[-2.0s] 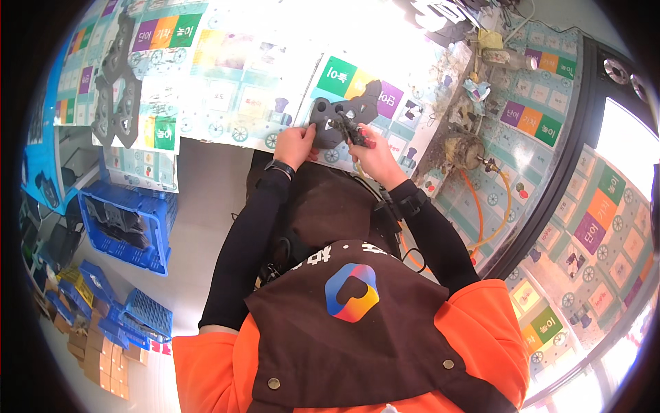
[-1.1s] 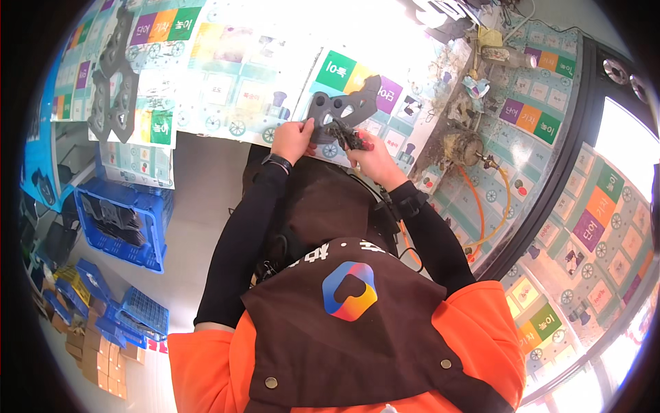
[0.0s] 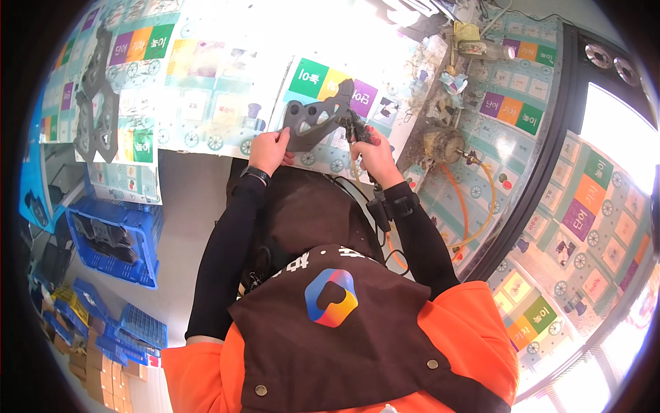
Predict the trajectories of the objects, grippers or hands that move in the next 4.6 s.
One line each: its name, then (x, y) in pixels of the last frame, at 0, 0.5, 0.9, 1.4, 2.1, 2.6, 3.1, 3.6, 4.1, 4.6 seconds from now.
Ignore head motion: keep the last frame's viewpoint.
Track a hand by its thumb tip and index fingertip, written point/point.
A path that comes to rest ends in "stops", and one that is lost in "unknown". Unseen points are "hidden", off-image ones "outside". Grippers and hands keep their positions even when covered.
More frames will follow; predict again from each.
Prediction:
glue spray gun with hose: (357, 129) (366, 120) (359, 122) (356, 124) (342, 134) (337, 129) (397, 133) (382, 137) (390, 156) (390, 153)
gray shoe panel with cutouts: (319, 118) (319, 118) (320, 118) (319, 117) (321, 117) (321, 116) (197, 88) (132, 124) stops
left hand: (290, 128)/(289, 146) (290, 128)/(290, 146) (289, 129)/(289, 146) (289, 128)/(290, 145) (291, 128)/(290, 146) (290, 127)/(290, 145) (174, 133)/(175, 128) (117, 168)/(108, 177) outside (250, 55)/(253, 56)
right hand: (357, 147)/(356, 142) (363, 137)/(362, 131) (359, 140)/(357, 134) (357, 143)/(355, 137) (345, 153)/(343, 147) (339, 146)/(336, 142) (397, 155)/(393, 138) (378, 155)/(376, 139) (387, 176)/(385, 158) (388, 172)/(385, 157)

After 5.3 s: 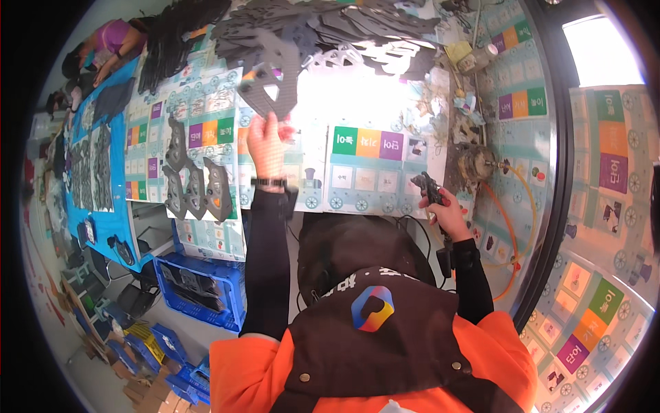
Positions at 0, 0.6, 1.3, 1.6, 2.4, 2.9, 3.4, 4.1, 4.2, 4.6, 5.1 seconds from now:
glue spray gun with hose: (429, 189) (389, 196) (375, 195) (374, 194) (381, 190) (387, 183) (393, 173) (398, 165) (398, 164) (393, 166) (391, 171)
gray shoe panel with cutouts: (272, 77) (365, 172) stops
left hand: (273, 114)/(277, 115) (347, 193)/(351, 203) stops
right hand: (432, 207)/(426, 192) (391, 212)/(388, 203) (382, 209)/(378, 203) (382, 208)/(379, 203) (386, 204)/(382, 199) (392, 197)/(389, 193) (397, 189)/(395, 185) (399, 181)/(396, 175) (398, 181)/(395, 174) (394, 181)/(391, 173) (395, 187)/(393, 183)

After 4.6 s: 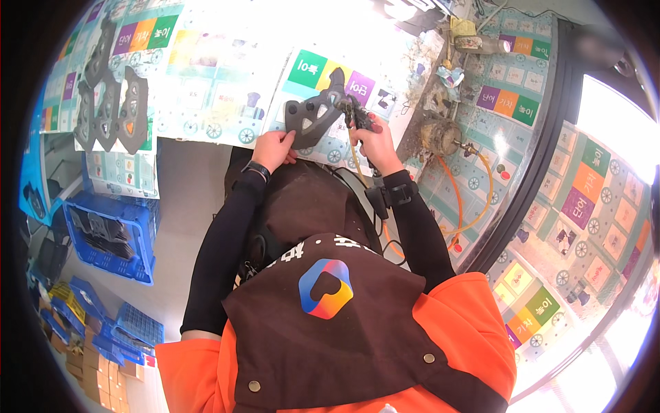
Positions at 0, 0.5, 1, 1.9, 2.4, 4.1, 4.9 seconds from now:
glue spray gun with hose: (358, 116) (354, 120) (347, 122) (332, 129) (324, 140) (374, 118) (386, 149)
gray shoe panel with cutouts: (318, 112) (317, 111) (316, 111) (316, 111) (308, 112) (107, 48) (118, 47)
left hand: (294, 132)/(294, 146) (294, 132)/(294, 146) (294, 132)/(293, 146) (292, 128)/(293, 145) (289, 131)/(288, 146) (113, 78)/(106, 89) outside
right hand: (355, 133)/(353, 123) (355, 139)/(352, 133) (347, 141)/(345, 134) (335, 147)/(333, 141) (331, 156)/(328, 148) (371, 136)/(366, 119) (380, 167)/(379, 151)

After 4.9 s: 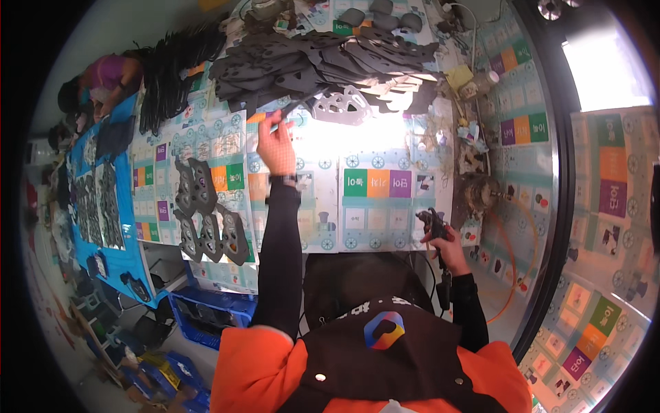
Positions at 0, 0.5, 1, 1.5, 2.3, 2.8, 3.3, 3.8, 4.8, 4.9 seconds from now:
glue spray gun with hose: (434, 225) (422, 220) (414, 229) (391, 236) (387, 236) (393, 230) (400, 222) (405, 213) stops
gray shoe panel with cutouts: (292, 104) (367, 224) (368, 212) (374, 219) stops
left hand: (289, 120)/(286, 117) (359, 235)/(342, 213) (355, 230)/(356, 234) (363, 235)/(364, 248) stops
right hand: (433, 242)/(429, 228) (424, 236)/(418, 224) (421, 245)/(411, 233) (399, 249)/(392, 244) (395, 249)/(393, 245) (401, 244)/(397, 239) (406, 237)/(403, 232) (409, 229)/(407, 224) stops

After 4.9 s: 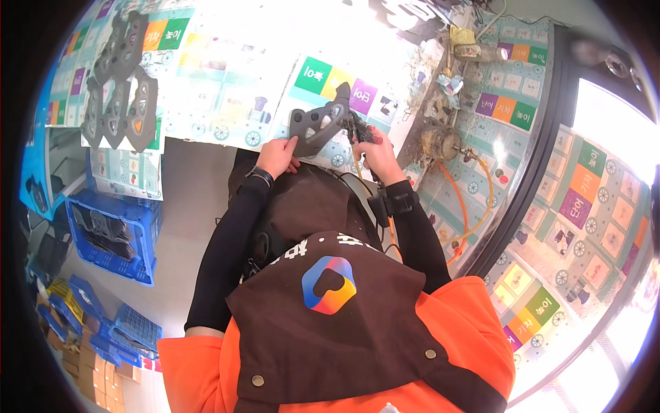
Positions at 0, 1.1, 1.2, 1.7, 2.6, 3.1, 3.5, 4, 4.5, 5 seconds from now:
glue spray gun with hose: (359, 128) (342, 139) (340, 138) (334, 140) (373, 133) (374, 137) (383, 165) (396, 149) (385, 148) (371, 143)
gray shoe panel with cutouts: (322, 121) (321, 121) (320, 120) (322, 121) (182, 28) (163, 36) stops
gray shoe panel with cutouts: hidden hidden hidden hidden outside outside outside (358, 48) (317, 116) (315, 120)
left hand: (297, 138)/(296, 154) (297, 138)/(296, 154) (297, 137)/(296, 153) (297, 138)/(297, 155) (169, 59)/(173, 59) (270, 21)/(253, 13) (349, 1)/outside (322, 44)/(332, 21) (306, 128)/(292, 113) (298, 133)/(294, 131)
right hand: (359, 149)/(357, 143) (347, 157)/(343, 152) (346, 157)/(343, 152) (338, 158)/(336, 151) (374, 152)/(367, 137) (370, 156)/(367, 141) (378, 182)/(376, 167) (392, 166)/(390, 150) (383, 167)/(376, 150) (371, 161)/(365, 147)

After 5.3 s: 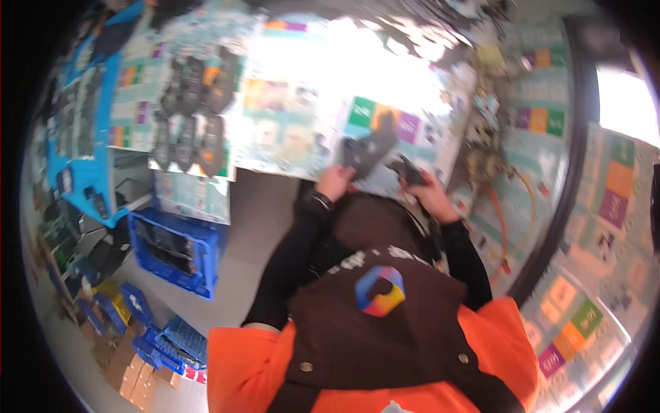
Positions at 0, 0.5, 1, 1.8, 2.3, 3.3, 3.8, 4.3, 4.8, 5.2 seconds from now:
glue spray gun with hose: (408, 172) (388, 176) (380, 175) (388, 169) (393, 164) (408, 150) (406, 148) (403, 156) (397, 157) (392, 163)
right hand: (407, 189)/(403, 179) (392, 191)/(387, 184) (384, 189)/(381, 185) (393, 186)/(390, 179) (397, 181)/(393, 176) (409, 168)/(406, 162) (405, 164)/(404, 158) (405, 174)/(403, 169) (399, 174)/(397, 168) (395, 180)/(392, 176)

